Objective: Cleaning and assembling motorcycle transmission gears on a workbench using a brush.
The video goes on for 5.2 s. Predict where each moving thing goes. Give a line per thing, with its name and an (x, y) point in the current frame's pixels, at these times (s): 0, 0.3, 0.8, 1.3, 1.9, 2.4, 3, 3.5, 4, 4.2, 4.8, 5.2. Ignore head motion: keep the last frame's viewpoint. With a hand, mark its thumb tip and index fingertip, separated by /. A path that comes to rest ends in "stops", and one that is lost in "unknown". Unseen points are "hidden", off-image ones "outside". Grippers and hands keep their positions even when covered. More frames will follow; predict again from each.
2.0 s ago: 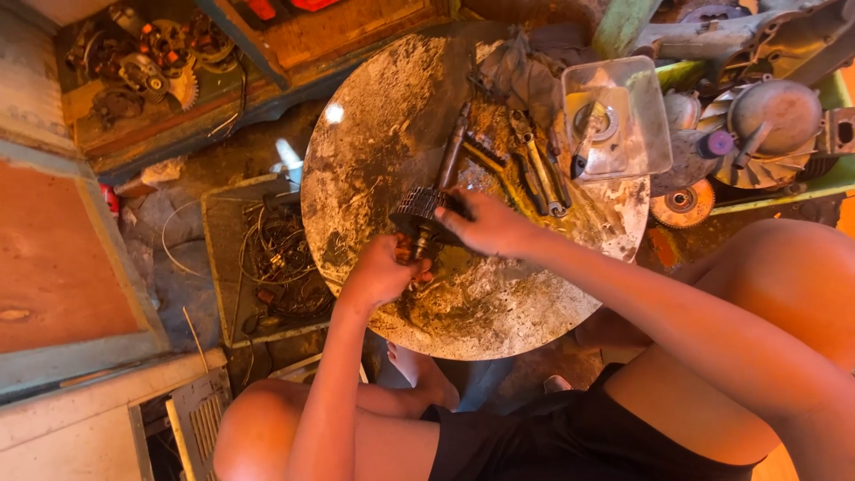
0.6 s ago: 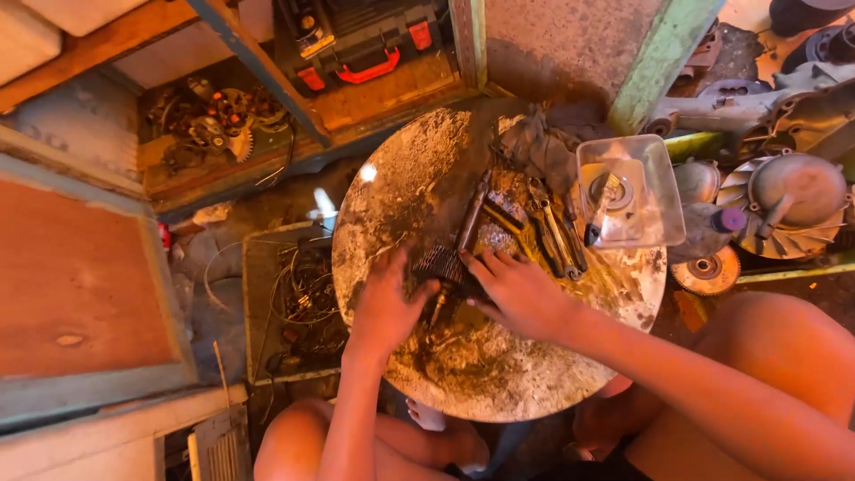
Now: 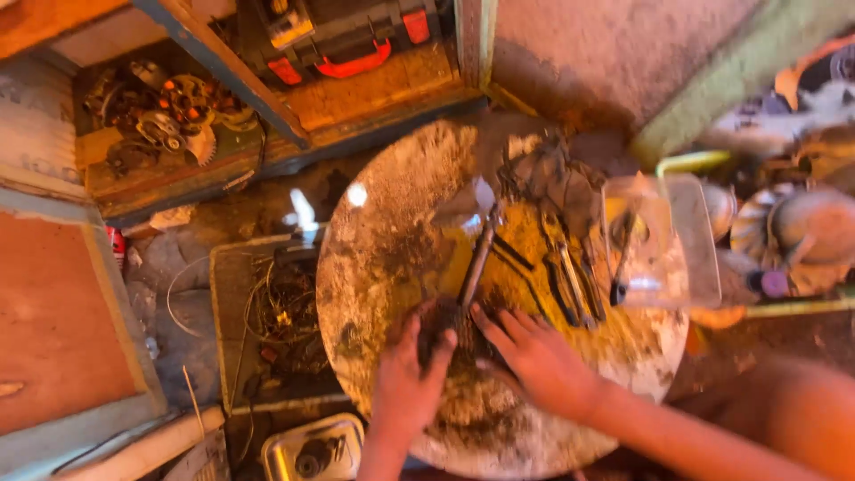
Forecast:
steel transmission shaft with black gears: (458, 310) (466, 314) (472, 323) (471, 327) (489, 322) (488, 322) (482, 341) (481, 347) (487, 362) (494, 358) stops
black-handled paintbrush: (624, 257) (624, 257) (624, 257) (624, 257) (624, 257) (624, 257) (624, 257) (624, 257) (624, 257) (625, 257) (630, 260) (694, 219)
left hand: (454, 326)/(434, 304) (471, 334)/(431, 302) (472, 347)/(438, 308) (467, 349)/(439, 313) (469, 368)/(442, 327) (476, 382)/(465, 311) (452, 383)/(459, 339) (454, 395)/(467, 354) (501, 430)/(482, 347) (507, 409)/(484, 353) (514, 411)/(477, 348) (512, 409)/(481, 342)
right hand: (476, 366)/(474, 309) (486, 358)/(477, 323) (484, 373)/(467, 321) (492, 362)/(475, 324) (524, 356)/(522, 319) (529, 356)/(501, 306) (549, 390)/(500, 349) (552, 393)/(497, 363) (522, 422)/(502, 372) (595, 329)/(581, 279) (636, 285)/(588, 256) (694, 222)/(684, 227)

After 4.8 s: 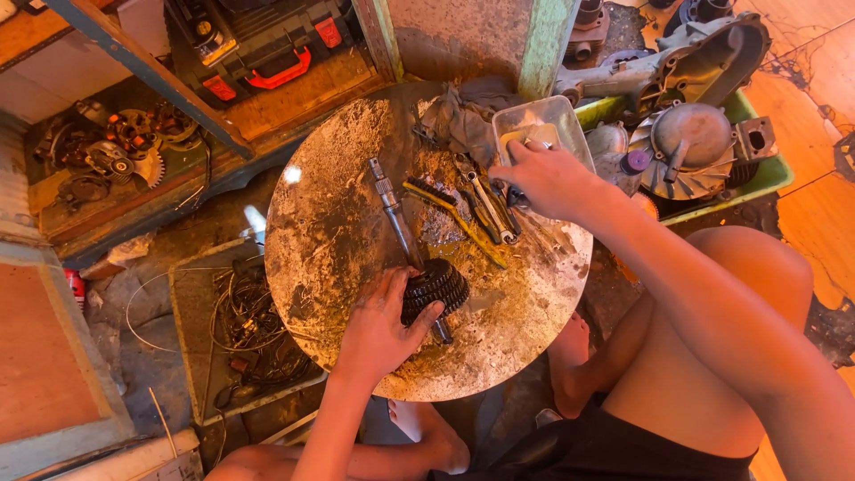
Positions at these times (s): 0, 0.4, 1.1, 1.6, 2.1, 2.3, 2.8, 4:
steel transmission shaft with black gears: (419, 267) (420, 265) (419, 267) (411, 274) (416, 285) (418, 272) stops
black-handled paintbrush: (522, 167) (554, 113) (544, 99) (427, 277) (410, 267) (423, 247) (425, 280) (419, 225)
left hand: (444, 309)/(409, 270) (439, 303)/(410, 261) (438, 293)/(389, 252) (415, 271)/(407, 251) (417, 273)/(411, 247) (418, 275)/(408, 240) (381, 254)/(387, 231) (349, 236)/(404, 227)
right hand: (533, 189)/(493, 177) (557, 118)/(550, 123) (535, 96)/(542, 116) (445, 289)/(435, 284) (424, 280)/(416, 278) (430, 258)/(430, 253) (443, 291)/(420, 286) (437, 242)/(424, 240)

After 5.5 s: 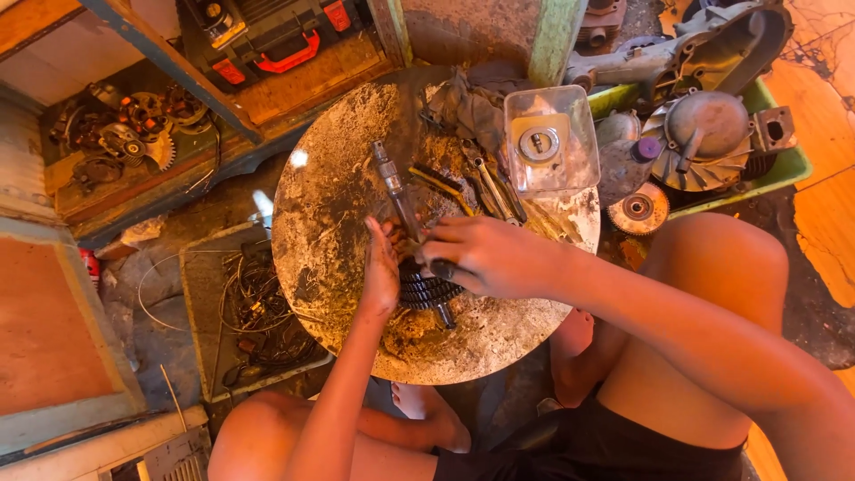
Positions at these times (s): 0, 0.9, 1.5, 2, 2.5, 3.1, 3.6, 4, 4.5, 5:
steel transmission shaft with black gears: (423, 267) (429, 250) (425, 257) (426, 255) (420, 258) (423, 258) (430, 252) stops
black-handled paintbrush: (425, 257) (568, 119) (507, 135) (428, 222) (432, 252) (428, 262) (462, 167) (469, 180) (459, 130) (453, 130)
left hand: (367, 212)/(397, 206) (431, 226)/(428, 219) (394, 212)/(418, 212) (350, 204)/(398, 198) (328, 188)/(396, 175) (337, 188)/(403, 176) (357, 196)/(409, 211) stops
right hand: (442, 271)/(429, 269) (564, 123)/(560, 122) (507, 149)/(500, 145) (429, 245)/(410, 240) (459, 281)/(439, 273) (446, 284)/(432, 280) (475, 163)/(472, 152) (468, 166)/(471, 167) (468, 105)/(477, 115) (474, 98)/(488, 92)

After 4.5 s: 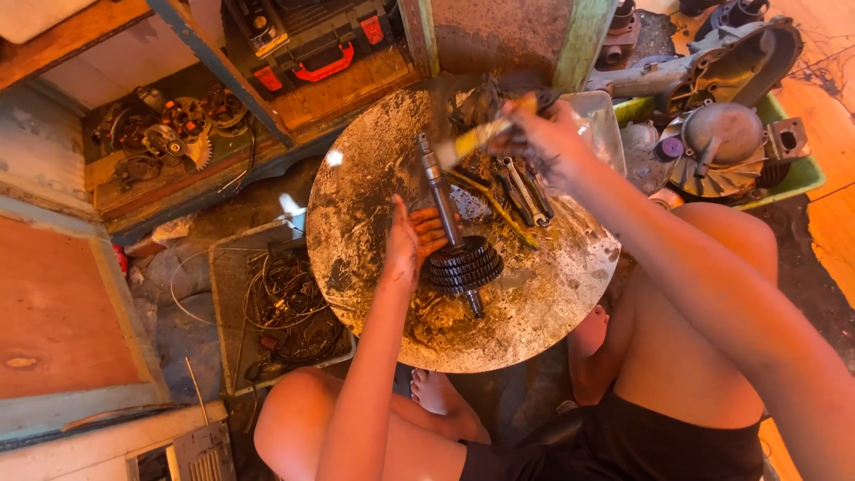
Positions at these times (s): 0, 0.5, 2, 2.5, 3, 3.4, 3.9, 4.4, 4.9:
black-handled paintbrush: (492, 130) (488, 128) (489, 214) (513, 188) (474, 212) (482, 190) (462, 201) (510, 180) (593, 103)
left hand: (394, 197)/(439, 211) (389, 200)/(439, 213) (495, 269)/(443, 247) (504, 259)/(459, 240) (501, 261)/(461, 248) (489, 270)/(455, 255) (496, 270)/(458, 254) (487, 276)/(455, 259) (479, 269)/(462, 254)
right hand: (502, 107)/(509, 116) (510, 98)/(522, 93) (491, 203)/(490, 207) (524, 165)/(530, 157) (471, 194)/(470, 206) (486, 175)/(487, 188) (456, 189)/(463, 205) (501, 165)/(511, 176) (587, 105)/(588, 107)

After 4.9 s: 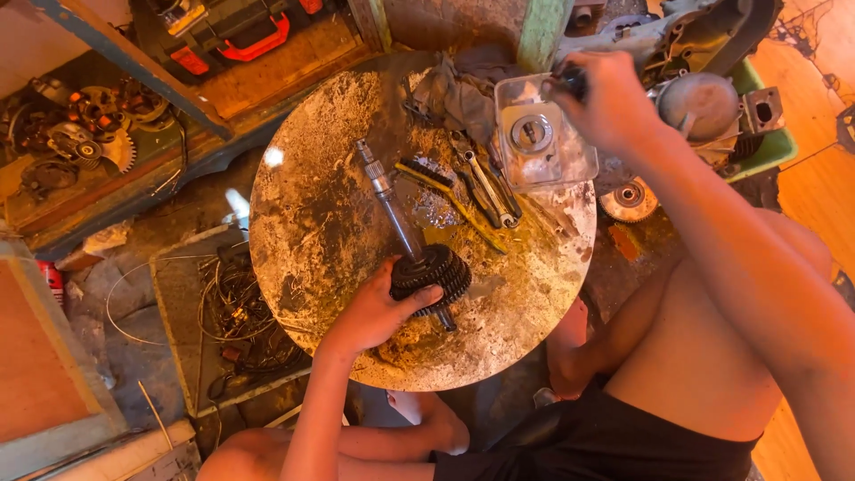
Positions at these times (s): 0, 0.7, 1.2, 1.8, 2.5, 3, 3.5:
black-handled paintbrush: (560, 88) (467, 241) (494, 267) (477, 239) (471, 229) (453, 238) (455, 240)
left hand: (440, 291)/(424, 265) (432, 302)/(398, 261) (424, 304)/(399, 264) (428, 309)/(399, 267) (429, 312)/(399, 265) (416, 305)/(398, 260) (406, 307)/(395, 257)
right hand: (553, 91)/(555, 93) (466, 239)/(462, 244) (490, 276)/(492, 278) (474, 246)/(472, 238) (472, 243)/(471, 234) (448, 239)/(447, 235) (453, 230)/(448, 220)

